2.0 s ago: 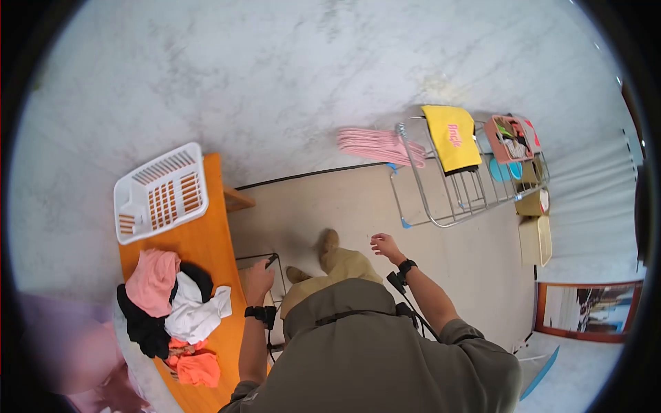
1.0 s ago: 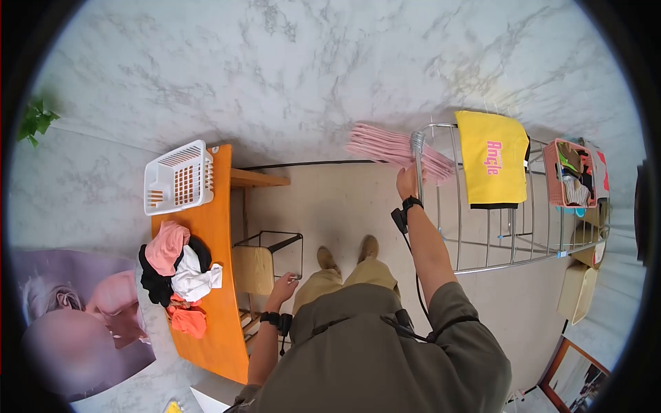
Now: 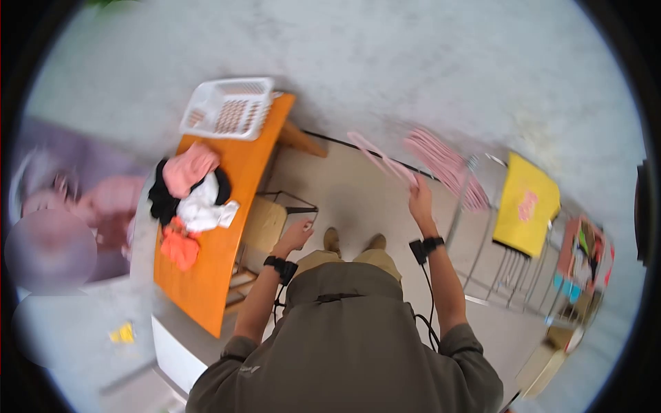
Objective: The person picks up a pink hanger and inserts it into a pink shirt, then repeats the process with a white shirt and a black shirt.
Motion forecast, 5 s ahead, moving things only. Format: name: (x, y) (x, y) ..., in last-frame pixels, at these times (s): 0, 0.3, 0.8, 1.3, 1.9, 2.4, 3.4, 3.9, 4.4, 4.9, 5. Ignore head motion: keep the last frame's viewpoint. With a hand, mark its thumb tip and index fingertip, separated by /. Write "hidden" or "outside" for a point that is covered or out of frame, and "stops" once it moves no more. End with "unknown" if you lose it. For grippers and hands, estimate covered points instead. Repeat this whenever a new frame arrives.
pink hanger: (398, 171) (310, 216) (286, 226) (277, 216) (273, 209) (283, 213) (306, 144) (299, 132) (367, 170) (382, 223) (375, 228)
pink shirt: (190, 169) (190, 169) (190, 169) (187, 165) (145, 157) (98, 156) (268, 199) (312, 207) (335, 216) (296, 214) (286, 207)
left hand: (313, 231)/(311, 222) (287, 226)/(282, 214) (206, 211)/(198, 208) (179, 177)/(180, 180) (101, 141)/(102, 136) (27, 152)/(29, 145) (219, 179)/(232, 172) (293, 224)/(304, 221) (279, 188)/(281, 189) (247, 163)/(254, 165) (251, 165)/(259, 166)
right hand: (414, 186)/(414, 174) (334, 218)/(330, 210) (291, 229)/(298, 228) (281, 221)/(290, 225) (283, 215)/(285, 220) (290, 221)/(296, 226) (317, 174)/(319, 167) (312, 191)/(314, 197) (362, 226)/(369, 230) (382, 255)/(388, 256) (383, 257)/(386, 258)

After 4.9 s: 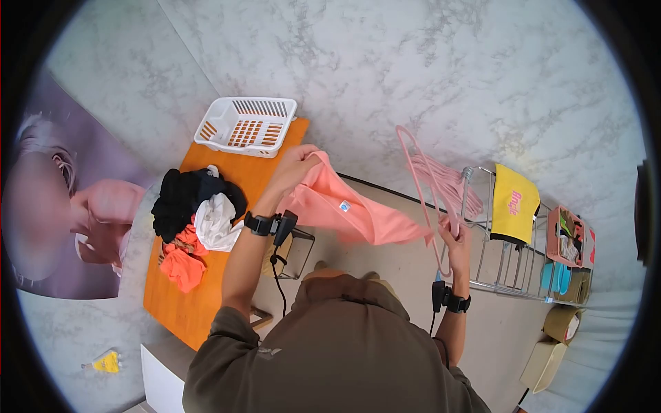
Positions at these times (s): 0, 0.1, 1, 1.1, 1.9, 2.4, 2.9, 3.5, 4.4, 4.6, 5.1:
pink hanger: (437, 201) (431, 206) (397, 215) (395, 216) (402, 181) (397, 178) (359, 143) (352, 176) (365, 194) (366, 190) (360, 187)
pink shirt: (349, 210) (338, 205) (335, 230) (339, 233) (368, 215) (352, 219) (379, 190) (388, 193) (378, 211) (372, 209) (368, 220)
left hand: (319, 154)/(323, 158) (322, 157)/(325, 160) (345, 197)/(342, 196) (356, 199)/(351, 199) (382, 191)/(377, 185) (369, 187)/(367, 178) (325, 167)/(324, 152) (332, 195)/(334, 184) (347, 203)/(351, 194) (342, 199)/(344, 192) (333, 193)/(333, 187)
right hand: (440, 227)/(444, 227) (441, 228)/(441, 230) (402, 214)/(407, 214) (396, 214)/(402, 214) (423, 209)/(431, 209) (364, 209)/(363, 205) (450, 155)/(441, 155) (456, 151)/(454, 159) (409, 172)/(409, 167) (407, 183)/(405, 176) (416, 201)/(418, 192)

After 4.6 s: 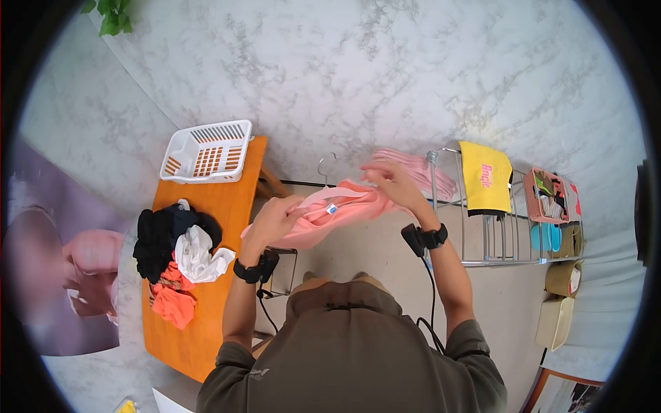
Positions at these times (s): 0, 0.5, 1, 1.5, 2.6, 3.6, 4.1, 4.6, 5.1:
pink hanger: (326, 196) (317, 193) (325, 199) (315, 195) (329, 173) (337, 183) (354, 229) (392, 251) (389, 257)
pink shirt: (336, 214) (331, 224) (332, 227) (333, 220) (337, 211) (331, 212) (345, 239) (380, 252) (375, 254)
left hand: (304, 210)/(305, 203) (294, 205)/(294, 199) (304, 213)/(304, 205) (292, 209)/(292, 200) (270, 196)/(256, 158) (241, 203)/(236, 192) (329, 226)/(323, 226) (383, 245)/(379, 244) (387, 248)/(386, 246)
right hand: (366, 180)/(363, 174) (378, 197)/(378, 187) (373, 200)/(367, 195) (402, 192)/(405, 178) (389, 190)/(395, 184) (397, 198)/(399, 195) (413, 237)/(415, 230) (446, 260)/(452, 252) (435, 249)/(437, 244)

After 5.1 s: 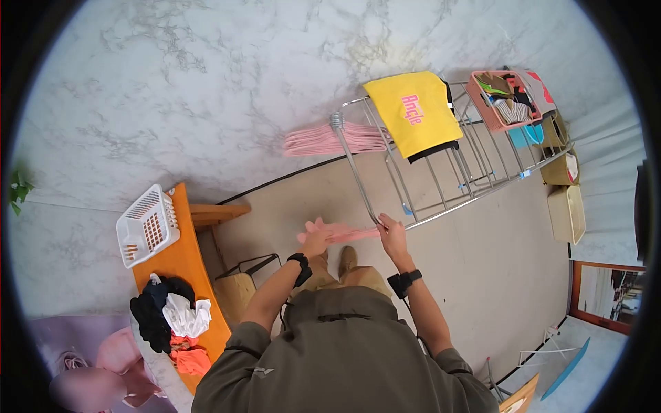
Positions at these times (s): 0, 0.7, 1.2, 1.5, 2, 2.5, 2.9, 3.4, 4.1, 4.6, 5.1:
pink hanger: (353, 233) (389, 236) (378, 237) (364, 234) (374, 219) (384, 212) stops
pink shirt: (341, 233) (372, 207) (364, 208) (352, 215) (357, 226) (336, 260) stops
pink hanger: hidden hidden (339, 159) (327, 170) (283, 229) (260, 298) (238, 296) (228, 297) (190, 297) (175, 264) (180, 228)
white shirt: (186, 316) (186, 316) (186, 316) (186, 316) (186, 316) (186, 316) (184, 314) (187, 317) (141, 333) (148, 314) (189, 267)
left hand: (331, 240)/(331, 237) (316, 151)/(315, 138) (321, 165)/(323, 162) (307, 180)/(310, 176) (263, 249)/(263, 245) (247, 312)/(246, 309) (191, 326)/(184, 325) (162, 331)/(161, 328) (106, 356)/(105, 350) (95, 339)/(97, 338) (114, 288)/(122, 291)
right hand: (378, 225)/(380, 218) (377, 224)/(377, 212) (378, 225)/(377, 214) (379, 233)/(375, 218) (372, 229)/(371, 219) (265, 284)/(259, 278) (247, 290)/(248, 288) (240, 295)/(240, 293) (199, 294)/(202, 295) (185, 278)/(185, 269) (195, 259)/(196, 249)

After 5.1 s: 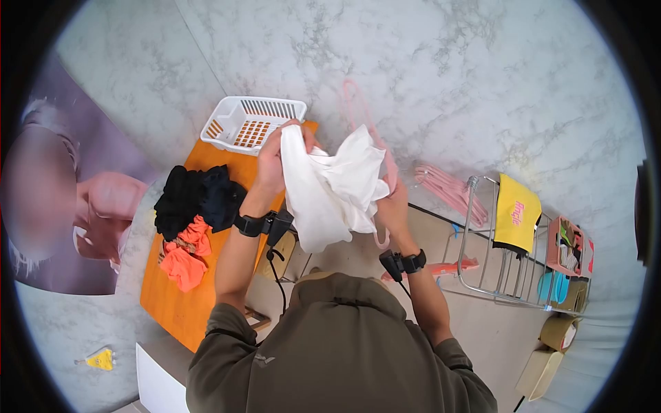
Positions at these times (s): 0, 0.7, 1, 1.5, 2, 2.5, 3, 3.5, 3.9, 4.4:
pink hanger: (381, 155) (380, 152) (372, 167) (370, 195) (357, 190) (359, 193) (352, 207) (351, 197) (369, 197) (365, 231)
white shirt: (330, 188) (367, 217) (370, 224) (342, 211) (351, 233) (348, 234) (334, 225) (337, 234) (337, 223) (300, 215)
left hand: (290, 131)/(297, 142) (356, 195)/(357, 181) (362, 196)/(365, 192) (324, 166)/(330, 170) (346, 203)/(355, 204) (347, 210)/(356, 212) (330, 190)/(331, 190) (346, 215)/(338, 209) (318, 189)/(318, 185) (300, 186)/(301, 183)
right hand: (370, 187)/(376, 180) (379, 180)/(391, 181) (376, 192)/(385, 189) (364, 226)/(378, 218) (356, 220)/(369, 217) (354, 227)/(365, 222) (349, 239)/(360, 232) (345, 216)/(354, 216) (369, 219)/(374, 217) (376, 249)/(380, 247)

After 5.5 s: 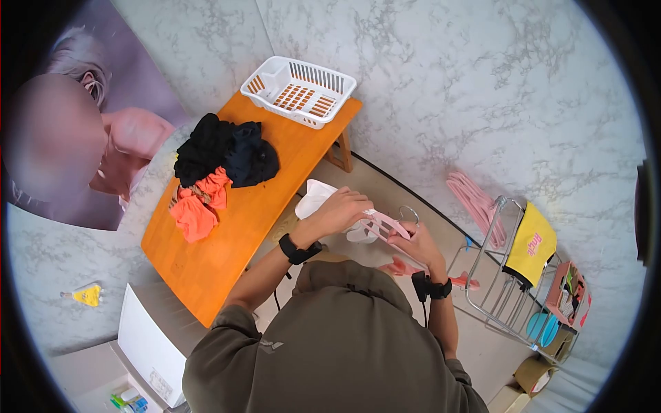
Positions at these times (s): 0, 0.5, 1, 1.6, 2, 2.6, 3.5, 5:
pink hanger: (382, 223) (382, 189) (388, 198) (364, 167) (361, 181) (359, 186) (365, 193) (379, 201)
white shirt: (330, 206) (343, 216) (352, 223) (375, 210) (380, 208) (371, 215) (405, 206) (364, 219)
left hand: (366, 219)/(368, 213) (361, 191)/(358, 187) (357, 192)/(362, 183) (327, 180)/(325, 173) (325, 189)/(328, 181) (330, 199)/(332, 186) (350, 196)/(350, 198) (363, 194)/(360, 182)
right hand: (389, 241)/(391, 238) (420, 212)/(427, 207) (364, 201)/(366, 188) (438, 181)/(450, 185) (439, 186)/(445, 183) (435, 185)/(438, 168) (467, 174)/(463, 162) (412, 222)/(414, 216)

